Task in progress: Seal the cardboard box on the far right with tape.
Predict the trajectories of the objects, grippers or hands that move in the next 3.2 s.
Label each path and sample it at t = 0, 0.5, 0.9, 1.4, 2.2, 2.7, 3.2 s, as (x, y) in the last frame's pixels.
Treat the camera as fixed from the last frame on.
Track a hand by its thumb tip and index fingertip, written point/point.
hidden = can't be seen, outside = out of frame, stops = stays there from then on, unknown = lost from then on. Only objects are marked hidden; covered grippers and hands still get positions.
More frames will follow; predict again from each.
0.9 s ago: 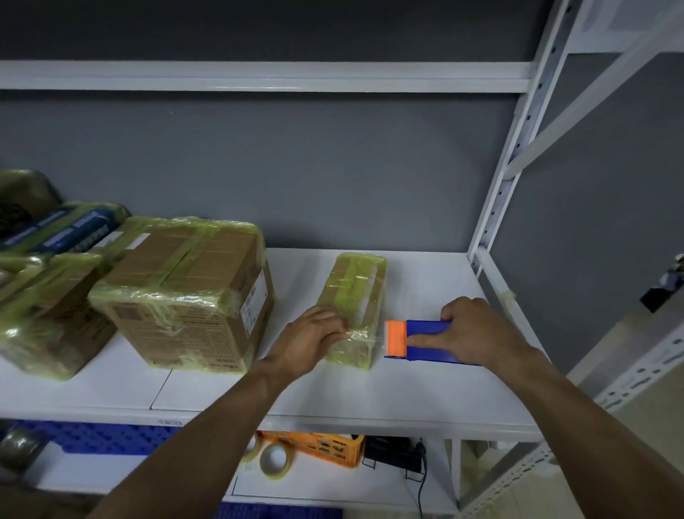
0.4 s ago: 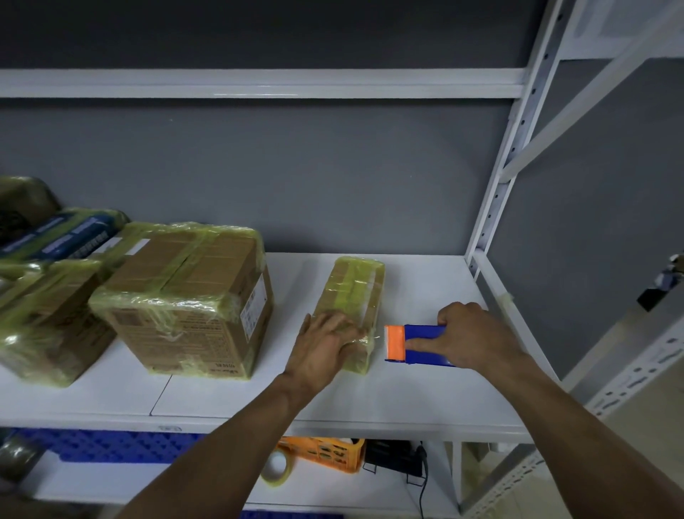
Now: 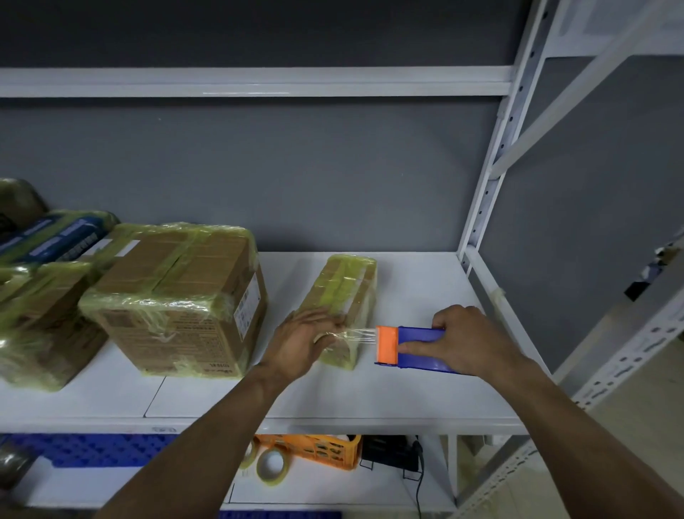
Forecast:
small cardboard box wrapped in yellow tape: (340, 304) (331, 302) (327, 300) (325, 298) (302, 293) (287, 299) (287, 299)
blue and orange tape dispenser: (416, 349) (416, 343) (389, 342) (374, 340) (404, 329) (409, 327) (414, 346)
left hand: (336, 336)/(343, 325) (352, 346)/(336, 335) (349, 336)/(334, 328) (346, 337)/(338, 321) (320, 332)/(317, 310) (372, 322)/(381, 332) (416, 337)/(408, 337)
right hand: (400, 345)/(440, 346) (401, 343)/(439, 335) (375, 338)/(410, 337) (361, 333)/(394, 337) (400, 320)/(418, 339) (432, 303)/(409, 316) (415, 348)/(415, 355)

